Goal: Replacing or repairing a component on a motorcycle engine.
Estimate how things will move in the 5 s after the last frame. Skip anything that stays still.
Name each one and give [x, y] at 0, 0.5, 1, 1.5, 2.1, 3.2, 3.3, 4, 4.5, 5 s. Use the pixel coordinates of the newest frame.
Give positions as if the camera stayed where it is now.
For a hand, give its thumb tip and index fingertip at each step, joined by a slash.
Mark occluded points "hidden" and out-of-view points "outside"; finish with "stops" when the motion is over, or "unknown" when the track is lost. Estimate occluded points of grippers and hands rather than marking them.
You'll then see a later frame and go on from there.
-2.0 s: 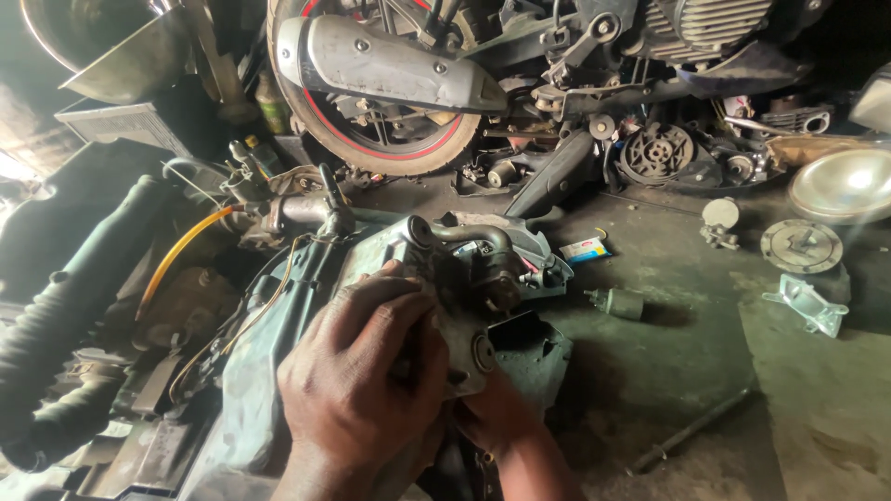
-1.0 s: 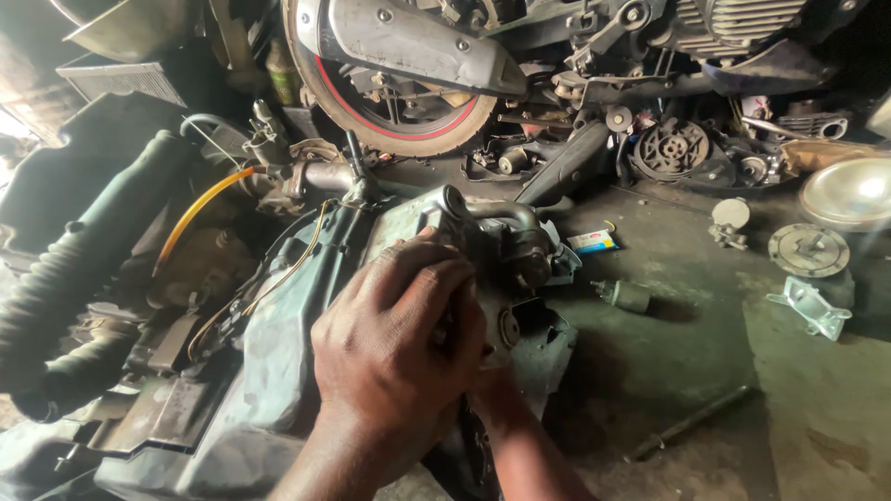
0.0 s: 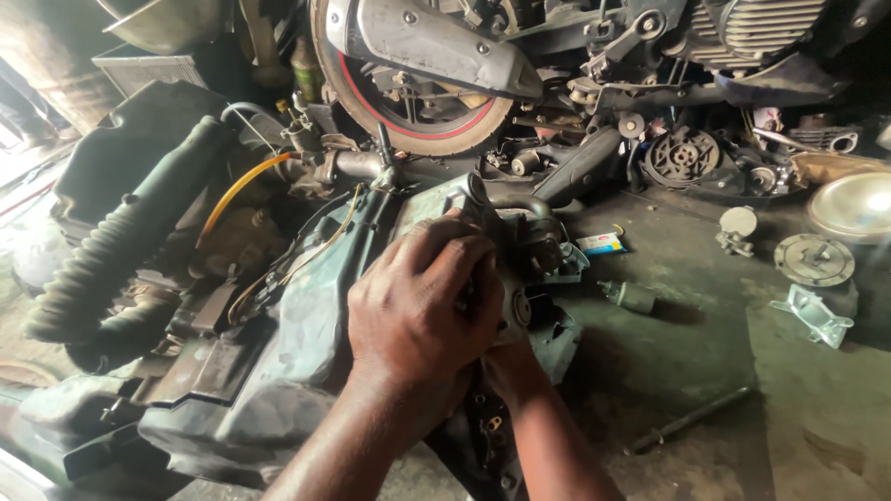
left hand: [490, 268]/[484, 245] [491, 265]/[482, 243] [494, 266]/[487, 247] [491, 263]/[480, 245] [479, 263]/[473, 255] [483, 252]/[478, 247] [482, 255]/[480, 249] [478, 256]/[480, 250] [491, 249]/[484, 237] [494, 256]/[484, 243]
right hand: [483, 255]/[453, 227] [467, 268]/[454, 239] [473, 271]/[459, 239] [475, 246]/[453, 216] [456, 297]/[456, 271] [468, 271]/[454, 252] [469, 270]/[452, 251] [506, 274]/[478, 263] [467, 286]/[448, 271] [487, 263]/[467, 231]

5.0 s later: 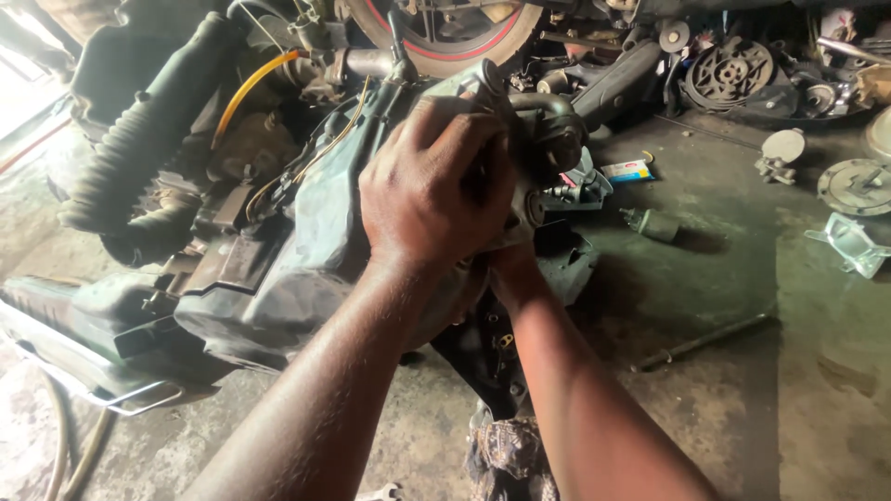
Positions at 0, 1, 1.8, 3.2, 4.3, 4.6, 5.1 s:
left hand: [502, 147]/[492, 130] [506, 156]/[501, 149] [495, 156]/[496, 149] [504, 170]/[506, 153] unknown
right hand: [499, 179]/[480, 148] [512, 186]/[470, 173] [473, 190]/[464, 168] [476, 201]/[463, 172] [498, 184]/[468, 153] [502, 181]/[475, 149] [508, 174]/[478, 153]

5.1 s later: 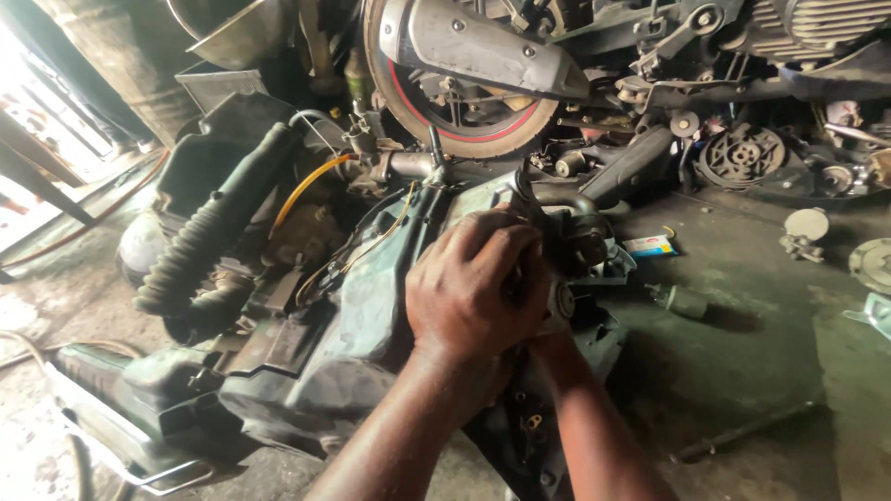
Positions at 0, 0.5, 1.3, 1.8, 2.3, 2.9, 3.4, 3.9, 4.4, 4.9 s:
left hand: [536, 251]/[529, 236] [536, 254]/[528, 236] [521, 249]/[515, 230] [519, 251]/[512, 232] [512, 249]/[505, 230] [518, 251]/[512, 232] stops

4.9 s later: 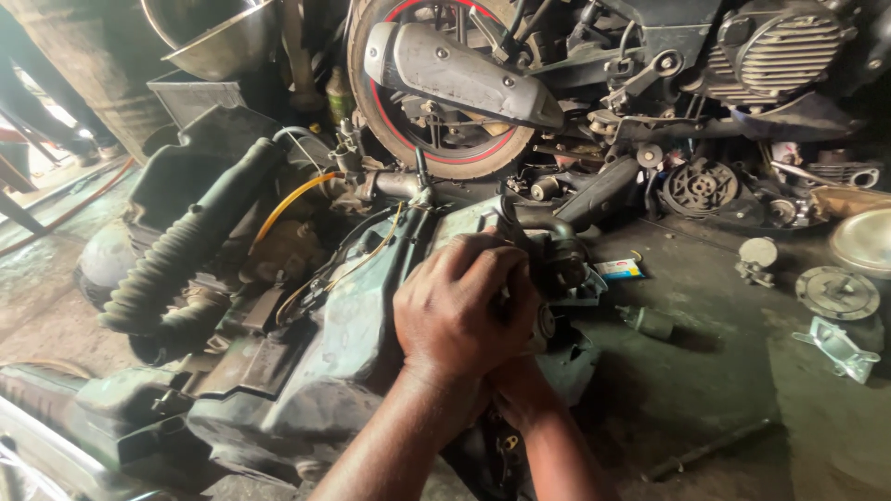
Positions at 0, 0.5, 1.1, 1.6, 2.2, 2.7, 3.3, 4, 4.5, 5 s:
right hand: [510, 268]/[487, 245] [511, 264]/[492, 242] [470, 312]/[459, 291] [474, 319]/[462, 310] [478, 333]/[461, 325] [475, 340]/[471, 331] [467, 336]/[468, 314] [466, 330]/[468, 305] [463, 331]/[469, 302] [469, 336]/[473, 311]

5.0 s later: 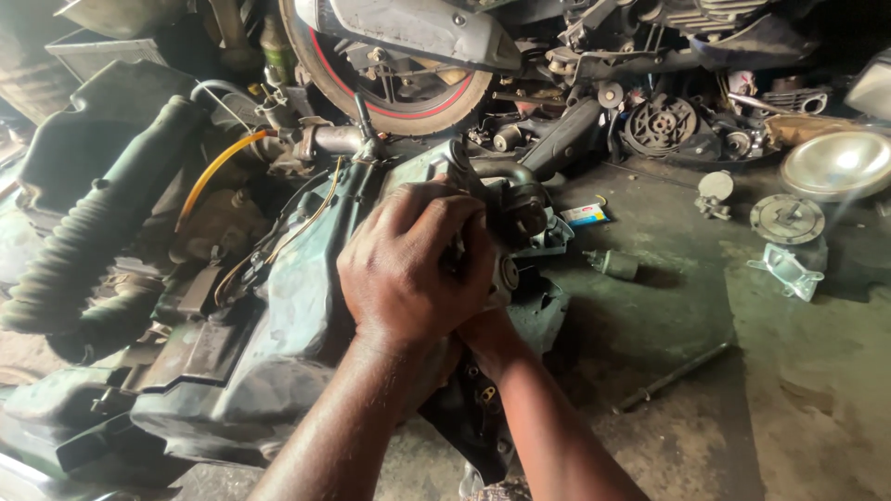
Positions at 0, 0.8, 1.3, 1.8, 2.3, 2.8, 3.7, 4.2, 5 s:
left hand: [477, 221]/[473, 206] [483, 223]/[476, 211] [485, 222]/[481, 207] [489, 219]/[486, 206] [497, 220]/[491, 209] [493, 222]/[487, 208] [495, 221]/[492, 208] [476, 215]/[467, 209] [479, 217]/[479, 210]
right hand: [439, 296]/[442, 270] [445, 278]/[435, 268] [447, 284]/[442, 271] [448, 290]/[439, 278] [450, 293]/[444, 278] [446, 303]/[440, 281] [434, 299]/[429, 269] [449, 314]/[432, 288] [438, 282]/[433, 264]

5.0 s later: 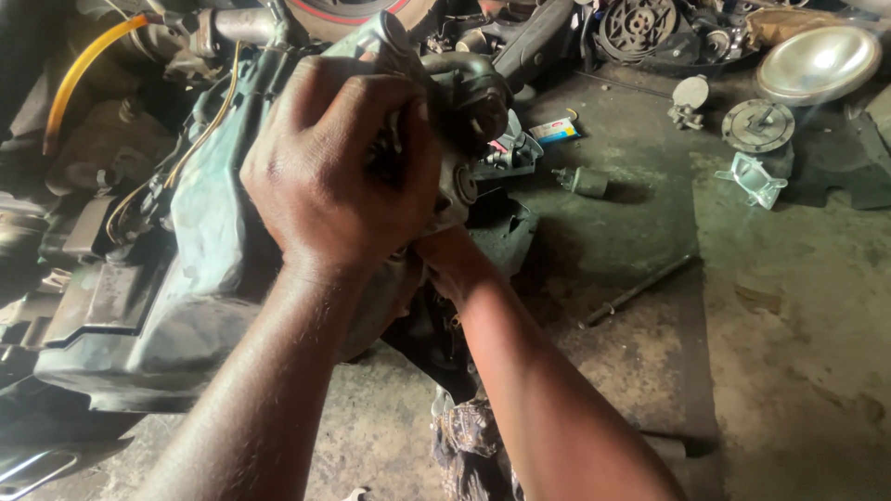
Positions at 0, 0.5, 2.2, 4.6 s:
small silver wrench: [354, 495] [354, 495] [354, 495] [290, 435]
left hand: [409, 114]/[405, 102] [409, 111]/[394, 98] [432, 246]/[422, 169] outside/[61, 478]
right hand: [391, 211]/[385, 191] [394, 230]/[389, 200] [419, 223]/[388, 172] [292, 437]/[289, 425]

